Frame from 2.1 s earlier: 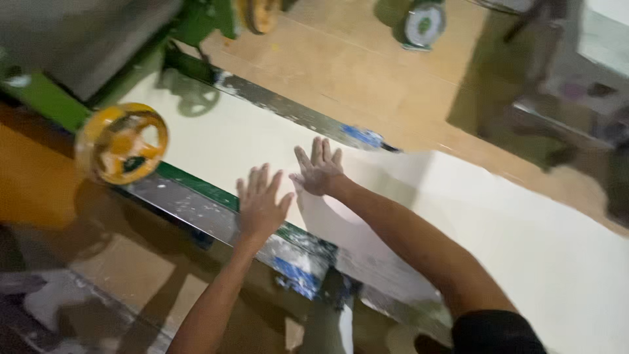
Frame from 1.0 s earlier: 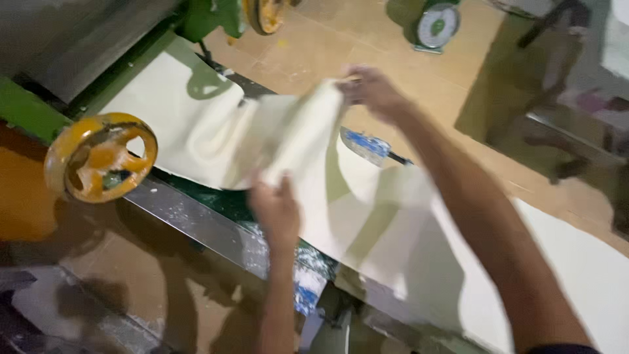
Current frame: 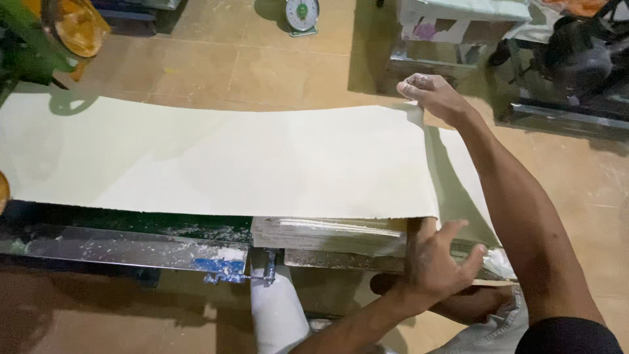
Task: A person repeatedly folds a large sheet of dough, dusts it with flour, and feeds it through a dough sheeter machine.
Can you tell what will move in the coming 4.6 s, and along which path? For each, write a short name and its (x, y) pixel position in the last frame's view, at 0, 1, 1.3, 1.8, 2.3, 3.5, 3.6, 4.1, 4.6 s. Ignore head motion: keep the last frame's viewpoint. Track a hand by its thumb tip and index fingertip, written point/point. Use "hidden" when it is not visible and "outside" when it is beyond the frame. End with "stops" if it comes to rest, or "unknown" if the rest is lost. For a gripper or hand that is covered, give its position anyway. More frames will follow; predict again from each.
long pale dough sheet: (246, 162) (291, 170) (295, 171) (286, 173) (282, 180) stops
left hand: (479, 250)/(465, 225) (531, 302)/(520, 255) (530, 302)/(519, 258) (423, 230)/(418, 216) (420, 253)/(417, 220) (326, 190)/(324, 157) (331, 202)/(325, 166) (336, 197)/(331, 161) (333, 177)/(337, 146)
right hand: (400, 91)/(401, 100) (461, 107)/(464, 114) (460, 117)/(469, 122) (452, 170)/(466, 143) (485, 251)/(490, 237) (419, 165)/(440, 149) (411, 177)/(436, 157) (398, 167)/(424, 145) (344, 168)/(351, 144)

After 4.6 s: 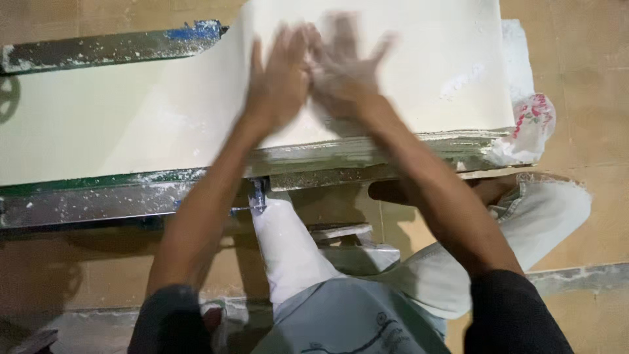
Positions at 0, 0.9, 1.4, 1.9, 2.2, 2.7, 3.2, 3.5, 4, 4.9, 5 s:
long pale dough sheet: (255, 93) (255, 93) (255, 93) (202, 127) (186, 124) (193, 99) (227, 82) (237, 87) (251, 84) (254, 93) (257, 91)
left hand: (307, 78)/(305, 34) (270, 98)/(266, 60) (154, 152)/(115, 139) (95, 172)/(88, 181) (80, 157)/(62, 160) (341, 94)/(349, 69) (463, 128)/(461, 101) (500, 141)/(495, 108) (531, 158)/(516, 131) (233, 35)/(213, 31) (223, 26)/(211, 18)
right hand: (318, 64)/(323, 28) (426, 26)/outside (124, 135)/(110, 107) (63, 85)/(67, 66) (70, 81)/(78, 74) outside outside outside outside (486, 16)/(495, 26) (488, 17)/(493, 30)

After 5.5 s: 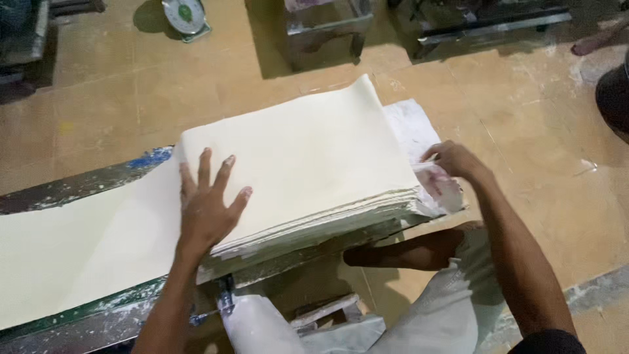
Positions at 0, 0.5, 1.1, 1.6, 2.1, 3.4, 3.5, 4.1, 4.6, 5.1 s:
long pale dough sheet: (216, 202) (216, 202) (216, 202) (216, 202) (216, 202) (216, 202) (216, 202) (216, 202) (216, 202) (181, 224)
left hand: (249, 194)/(232, 162) (246, 203)/(230, 168) (253, 200)/(234, 166) (234, 211)/(217, 181) (243, 195)/(229, 166) (283, 201)/(265, 175) (282, 200)/(268, 173) (262, 211)/(248, 182) (116, 276)/(91, 267) (57, 306)/(51, 321)
right hand: (432, 167)/(425, 164) (387, 159)/(385, 128) (384, 58)/(382, 62) (230, 186)/(246, 151) (328, 127)/(355, 101) (305, 180)/(323, 142) (307, 191)/(320, 153) (314, 170)/(334, 135) (116, 252)/(108, 227) (50, 231)/(50, 217)

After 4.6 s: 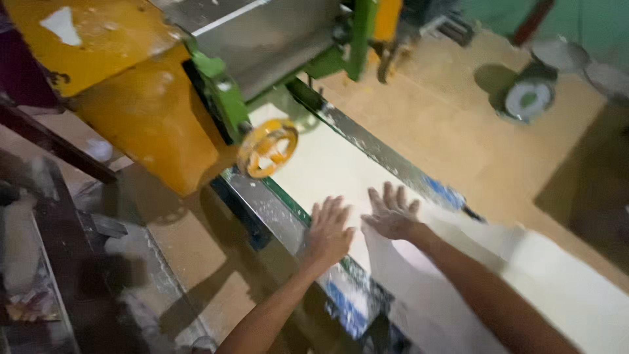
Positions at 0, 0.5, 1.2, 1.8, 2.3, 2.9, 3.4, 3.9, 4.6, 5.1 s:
long pale dough sheet: (413, 246) (377, 232) (424, 225) (447, 249) (449, 263) (452, 274) stops
left hand: (355, 236)/(352, 214) (310, 205)/(296, 205) (519, 311)/(547, 302) outside outside outside outside outside/(531, 312) (608, 295)/(593, 263) outside/(599, 342)
right hand: (365, 219)/(373, 197) (345, 160)/(352, 152) (574, 213)/(553, 182) outside outside outside outside outside outside outside

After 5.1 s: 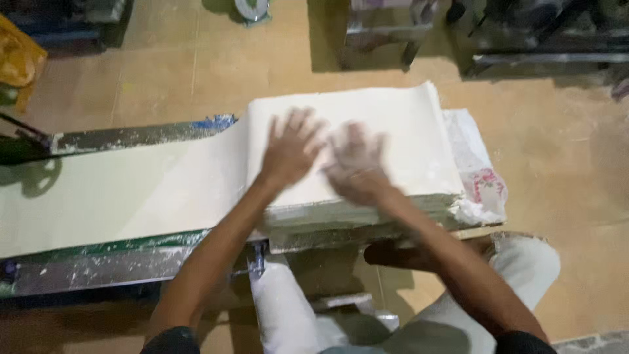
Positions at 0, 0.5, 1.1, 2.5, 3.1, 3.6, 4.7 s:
long pale dough sheet: (255, 169) (255, 169) (255, 169) (176, 188) (186, 145) (219, 151) (252, 153)
left hand: (324, 149)/(323, 128) (306, 143)/(302, 120) (223, 209)/(215, 191) (104, 210)/(81, 211) (358, 166)/(359, 152) (416, 183)/(400, 153) (496, 215)/(472, 197)
right hand: (328, 171)/(332, 142) (314, 171)/(329, 132) (285, 128)/(296, 99) (104, 163)/(104, 162) (320, 84)/(315, 67) (352, 94)/(347, 81) (421, 78)/(413, 70)

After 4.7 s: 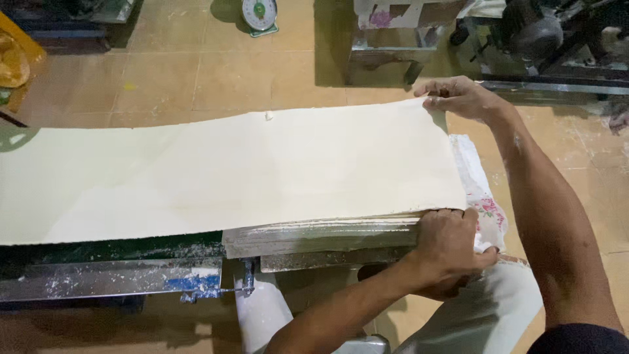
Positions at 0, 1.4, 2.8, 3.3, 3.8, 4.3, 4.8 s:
left hand: (493, 252)/(470, 230) (303, 211)/(301, 185) (280, 151)/(270, 125) (283, 153)/(273, 130) (302, 166)/(295, 139) (284, 130)/(274, 113) (124, 244)/(106, 237)
right hand: (424, 107)/(416, 98) (467, 221)/(468, 214) (392, 131)/(407, 115) (361, 148)/(372, 122) (355, 159)/(362, 134) (279, 194)/(281, 161) (383, 174)/(394, 150)

